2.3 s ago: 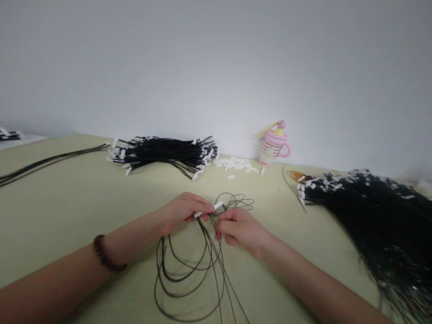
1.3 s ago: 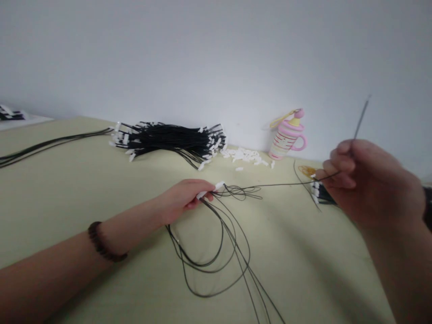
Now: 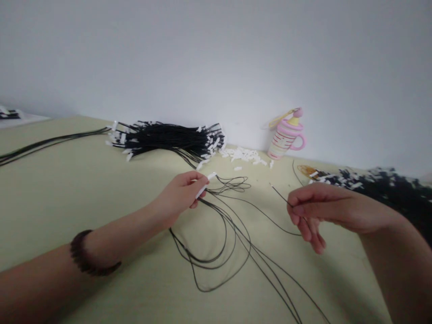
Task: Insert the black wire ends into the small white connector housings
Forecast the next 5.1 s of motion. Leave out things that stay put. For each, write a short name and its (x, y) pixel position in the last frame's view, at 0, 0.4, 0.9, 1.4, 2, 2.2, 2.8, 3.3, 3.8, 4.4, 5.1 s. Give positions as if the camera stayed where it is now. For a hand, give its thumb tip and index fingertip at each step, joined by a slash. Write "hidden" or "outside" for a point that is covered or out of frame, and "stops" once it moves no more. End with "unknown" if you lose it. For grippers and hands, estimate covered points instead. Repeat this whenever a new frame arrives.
black wire harness with white connectors: (203, 196) (209, 207) (209, 212) (209, 209) (211, 213) (212, 214) (212, 215) (207, 201) (205, 199) (200, 190) (208, 212)
left hand: (211, 180)/(209, 186) (219, 188)/(216, 194) (224, 198)/(220, 208) (223, 193)/(221, 201) (225, 198)/(221, 208) (225, 199)/(222, 208) (226, 200)/(222, 210) (218, 186)/(217, 192) (213, 181)/(211, 189) (208, 171)/(202, 176) (222, 199)/(217, 209)
right hand: (297, 215)/(301, 227) (267, 194)/(264, 194) (278, 173)/(276, 171) (244, 203)/(248, 216) (240, 208)/(242, 219) (240, 209)/(242, 220) (240, 207)/(241, 215) (284, 171)/(286, 168) (322, 155)/(326, 156) (245, 201)/(242, 201) (242, 198)/(242, 198)

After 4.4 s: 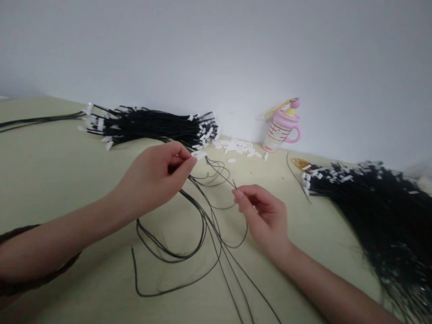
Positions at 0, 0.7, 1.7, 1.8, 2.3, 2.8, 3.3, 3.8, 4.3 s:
black wire harness with white connectors: (187, 184) (197, 206) (198, 202) (198, 202) (198, 202) (197, 203) (198, 206) (197, 215) (198, 218)
left hand: (197, 163)/(190, 168) (212, 193)/(207, 203) (214, 190)/(213, 199) (214, 190)/(213, 199) (214, 190)/(214, 199) (216, 189)/(213, 199) (217, 193)/(212, 203) (221, 201)/(216, 211) (222, 205)/(216, 215)
right hand: (237, 195)/(234, 195) (234, 192)/(234, 192) (226, 193)/(225, 199) (226, 193)/(225, 199) (226, 193)/(223, 198) (225, 192)/(222, 197) (227, 194)/(223, 201) (228, 204)/(225, 207) (231, 209)/(228, 215)

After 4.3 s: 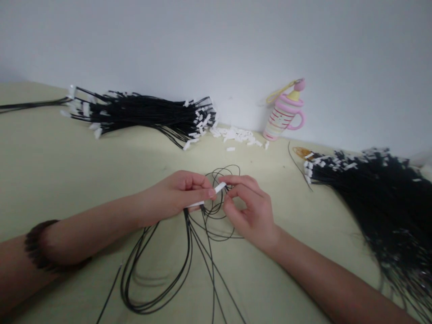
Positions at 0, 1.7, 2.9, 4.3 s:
black wire harness with white connectors: (194, 207) (145, 200) (188, 195) (195, 198)
right hand: (229, 197)/(226, 203) (239, 229)/(232, 245) (275, 161)/(264, 149) (205, 227)/(205, 232)

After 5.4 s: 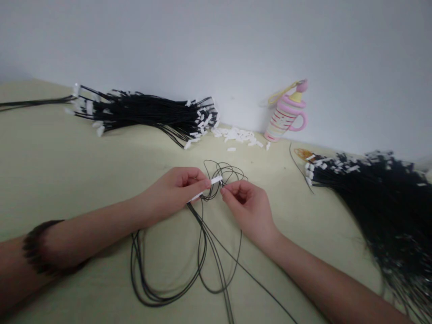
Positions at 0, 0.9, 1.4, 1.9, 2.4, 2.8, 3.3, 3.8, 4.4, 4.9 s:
black wire harness with white connectors: (196, 199) (196, 202) (197, 210) (195, 209) (193, 203) (193, 207) (193, 207) (169, 165) (187, 200) (194, 194)
left hand: (213, 182)/(206, 194) (215, 187)/(206, 197) (215, 196)/(207, 205) (217, 195)/(207, 203) (215, 189)/(206, 199) (215, 192)/(207, 202) (216, 192)/(207, 202) (190, 147)/(189, 156) (211, 187)/(205, 197) (208, 174)/(209, 185)
right hand: (223, 192)/(223, 195) (224, 193)/(224, 196) (227, 199)/(225, 203) (226, 198)/(222, 200) (226, 197)/(224, 199) (227, 201)/(222, 206) (226, 201)/(222, 206) (230, 187)/(229, 183) (265, 169)/(266, 163) (196, 222)/(201, 231)

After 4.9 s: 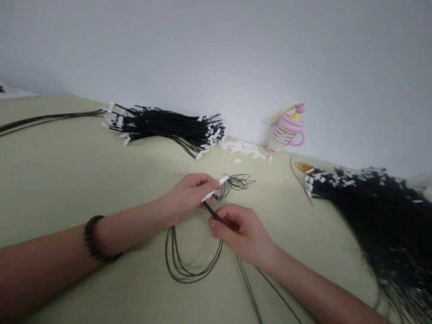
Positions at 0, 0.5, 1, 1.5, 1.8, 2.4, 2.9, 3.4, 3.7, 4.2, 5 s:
left hand: (221, 182)/(220, 192) (222, 184)/(220, 195) (225, 189)/(221, 200) (226, 189)/(221, 201) (225, 188)/(220, 199) (227, 192)/(221, 202) (223, 188)/(220, 197) (223, 186)/(223, 195) (222, 186)/(221, 194) (222, 186)/(221, 195) (226, 192)/(223, 203)
right hand: (210, 223)/(214, 231) (224, 215)/(219, 232) (219, 231)/(216, 226) (227, 226)/(229, 217) (227, 226)/(224, 221) (236, 218)/(236, 218) (332, 158)/(330, 159) (305, 154)/(305, 148) (239, 205)/(244, 218) (233, 215)/(239, 225) (232, 211)/(228, 214)

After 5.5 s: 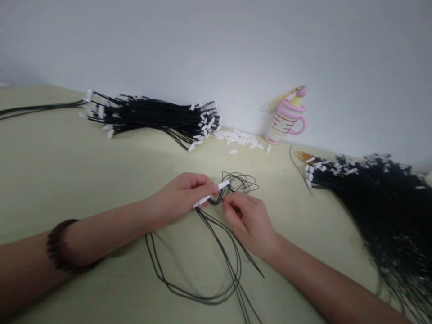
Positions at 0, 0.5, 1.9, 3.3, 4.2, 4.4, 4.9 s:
black wire harness with white connectors: (203, 203) (204, 211) (204, 206) (202, 204) (180, 183) (177, 197) (209, 247)
left hand: (221, 188)/(217, 199) (224, 196)/(217, 207) (222, 192)/(218, 205) (221, 188)/(217, 200) (209, 164)/(196, 173) (211, 177)/(203, 186) (226, 237)/(213, 246)
right hand: (227, 206)/(226, 215) (225, 209)/(223, 214) (226, 208)/(224, 213) (228, 204)/(222, 203) (251, 211)/(245, 230) (243, 196)/(230, 204) (244, 177)/(231, 182)

